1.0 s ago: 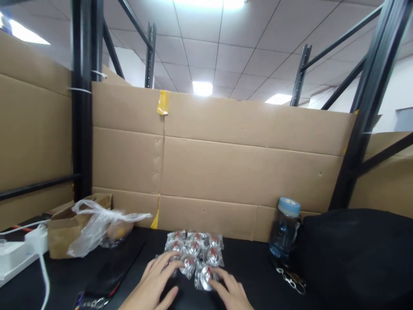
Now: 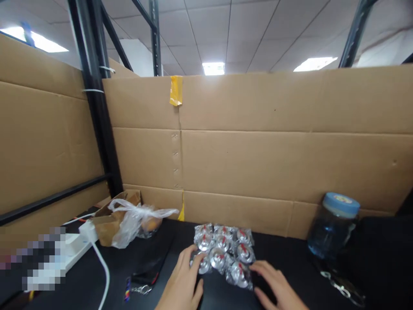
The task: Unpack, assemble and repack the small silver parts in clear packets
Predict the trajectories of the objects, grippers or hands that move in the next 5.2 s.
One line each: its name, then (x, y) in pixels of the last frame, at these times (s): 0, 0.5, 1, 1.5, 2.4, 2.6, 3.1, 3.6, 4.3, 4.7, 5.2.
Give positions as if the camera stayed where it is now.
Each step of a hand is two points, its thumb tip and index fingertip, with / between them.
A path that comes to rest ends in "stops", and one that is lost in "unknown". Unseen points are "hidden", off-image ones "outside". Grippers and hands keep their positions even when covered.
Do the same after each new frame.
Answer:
clear plastic packet: (238, 274) (238, 274) (238, 274) (238, 274) (238, 294) (240, 286) (235, 269) (231, 264) (189, 234) stops
left hand: (196, 284)/(206, 258) (199, 282)/(195, 249) (202, 283)/(191, 251) (202, 299)/(205, 259) (238, 289)/(235, 270) (238, 285)/(235, 263) (227, 265)/(222, 250) (224, 269)/(235, 266) (190, 249)/(198, 241) (209, 266)/(219, 260) (216, 270)/(222, 266)

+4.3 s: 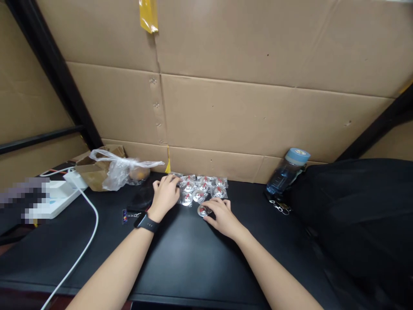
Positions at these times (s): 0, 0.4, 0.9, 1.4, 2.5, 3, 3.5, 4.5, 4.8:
round silver disc: (204, 211) (206, 211) (210, 207) (212, 203) (234, 208) (237, 209) (239, 211) hidden hidden
round silver disc: hidden hidden hidden (212, 215) (212, 215) (211, 210) (211, 208) (235, 207) (236, 208)
small red piece: hidden hidden hidden (208, 202) (186, 222) hidden hidden (186, 223) (186, 223)
small red piece: hidden hidden hidden (211, 215) (211, 215) (209, 210) (208, 208) (189, 219) (189, 219)
left hand: (175, 188)/(182, 183) (191, 197)/(199, 194) (196, 199)/(201, 197) (208, 205)/(207, 206) (182, 223)/(185, 222) (208, 213)/(209, 211) (206, 208)/(207, 208) (183, 218)/(187, 220) (184, 214)/(188, 212)
right hand: (205, 218)/(200, 209) (206, 219)/(201, 205) (207, 215)/(206, 203) (209, 210)/(211, 196) (231, 217)/(227, 205) (211, 213)/(208, 211) (207, 217)/(205, 200) (236, 216)/(231, 204) (237, 218)/(232, 206)

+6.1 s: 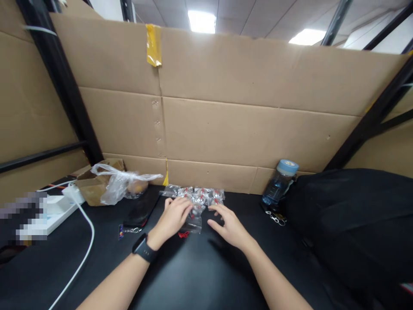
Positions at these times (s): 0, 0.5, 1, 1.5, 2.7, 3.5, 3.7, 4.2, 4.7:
clear plastic packet: (193, 220) (207, 218) (208, 210) (187, 200) (160, 210) stops
round silver disc: hidden hidden (208, 228) (207, 228) (208, 223) (213, 252) (213, 244) (220, 223) (233, 220)
left hand: (192, 207)/(193, 211) (201, 215)/(203, 204) (203, 220)/(212, 214) (184, 202)/(192, 198) (201, 223)/(204, 220) (219, 257)/(214, 250) (213, 244)/(210, 241) (186, 228)/(186, 227) (179, 228)/(184, 227)
right hand: (211, 223)/(208, 211) (214, 212)/(213, 216) (217, 207)/(218, 206) (208, 227)/(209, 215) (209, 234)/(215, 230) (213, 243)/(216, 235) (211, 237)/(209, 235) (213, 232)/(216, 220) (230, 220)/(230, 217)

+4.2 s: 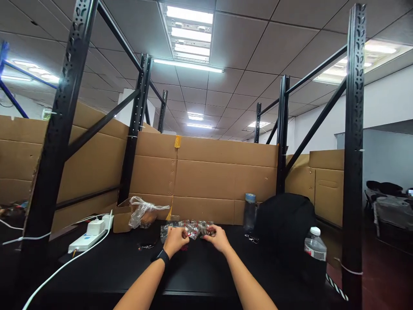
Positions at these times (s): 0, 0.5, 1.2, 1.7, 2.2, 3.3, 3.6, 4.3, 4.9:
round silver disc: (209, 232) (220, 240) (221, 246) (224, 250) hidden hidden hidden hidden hidden
round silver disc: hidden hidden hidden hidden hidden (205, 244) (205, 243) (220, 238) (221, 245)
left hand: (187, 238)/(187, 239) (182, 241)/(184, 242) (185, 251)/(188, 252) (188, 250)/(192, 247) (195, 241)/(200, 238) (201, 245)/(205, 244) (202, 244)/(204, 243) (190, 240)/(190, 242) (186, 245)/(184, 247)
right hand: (205, 239)/(207, 232) (218, 240)/(218, 238) (220, 249)/(219, 247) (206, 243)/(200, 239) (205, 235)/(205, 237) (206, 241)/(205, 240) (203, 243)/(203, 239) (215, 244)/(217, 234) (217, 250)/(219, 243)

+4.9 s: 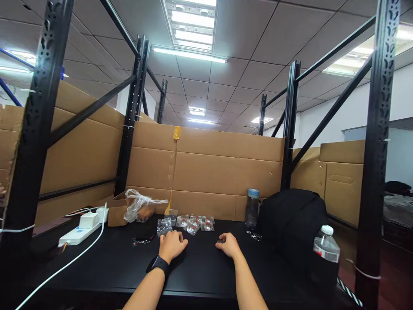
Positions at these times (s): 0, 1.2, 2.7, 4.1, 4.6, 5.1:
clear plastic packet: (192, 229) hidden (201, 240) (174, 215) (170, 217) (168, 221)
left hand: (183, 241)/(182, 244) (203, 240)/(207, 237) (197, 232)/(199, 232) (179, 223)/(182, 221) (176, 231)/(179, 225) (191, 237)/(195, 231)
right hand: (217, 247)/(219, 240) (204, 247)/(203, 230) (205, 236)/(207, 233) (199, 251)/(198, 238) (198, 253)/(198, 247) (199, 243)/(202, 234)

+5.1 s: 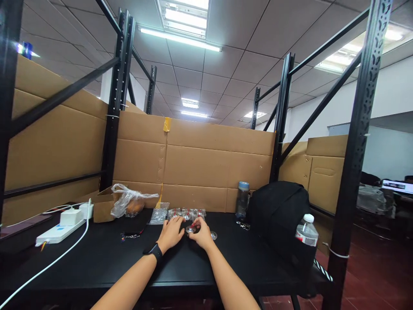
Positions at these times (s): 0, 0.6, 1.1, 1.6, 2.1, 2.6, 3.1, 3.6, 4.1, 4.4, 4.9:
clear plastic packet: (199, 217) (199, 217) (199, 217) (199, 217) (199, 217) (199, 217) (199, 217) (199, 217) (199, 217) (198, 219) (191, 228)
round silver disc: (192, 229) (191, 228) (211, 234) hidden hidden hidden hidden hidden hidden hidden hidden
round silver disc: (190, 236) (190, 236) (190, 236) (191, 238) (194, 232) (200, 227) (211, 236) (216, 236) hidden hidden hidden
left hand: (182, 230)/(186, 224) (187, 229)/(189, 230) (172, 237)/(172, 238) (184, 238)/(193, 240) (191, 234)/(192, 235) (184, 233)/(186, 233) (172, 238)/(173, 238) (170, 229)/(174, 231) (170, 231)/(174, 231) (172, 231)/(175, 232) (182, 230)/(187, 230)
right hand: (191, 235)/(194, 227) (187, 235)/(190, 224) (210, 238)/(210, 232) (194, 240)/(190, 241) (194, 226)/(192, 229) (195, 231)/(196, 223) (209, 239)/(210, 233) (196, 230)/(195, 222) (199, 228)/(198, 223) (197, 229)/(195, 219) (194, 236)/(194, 233)

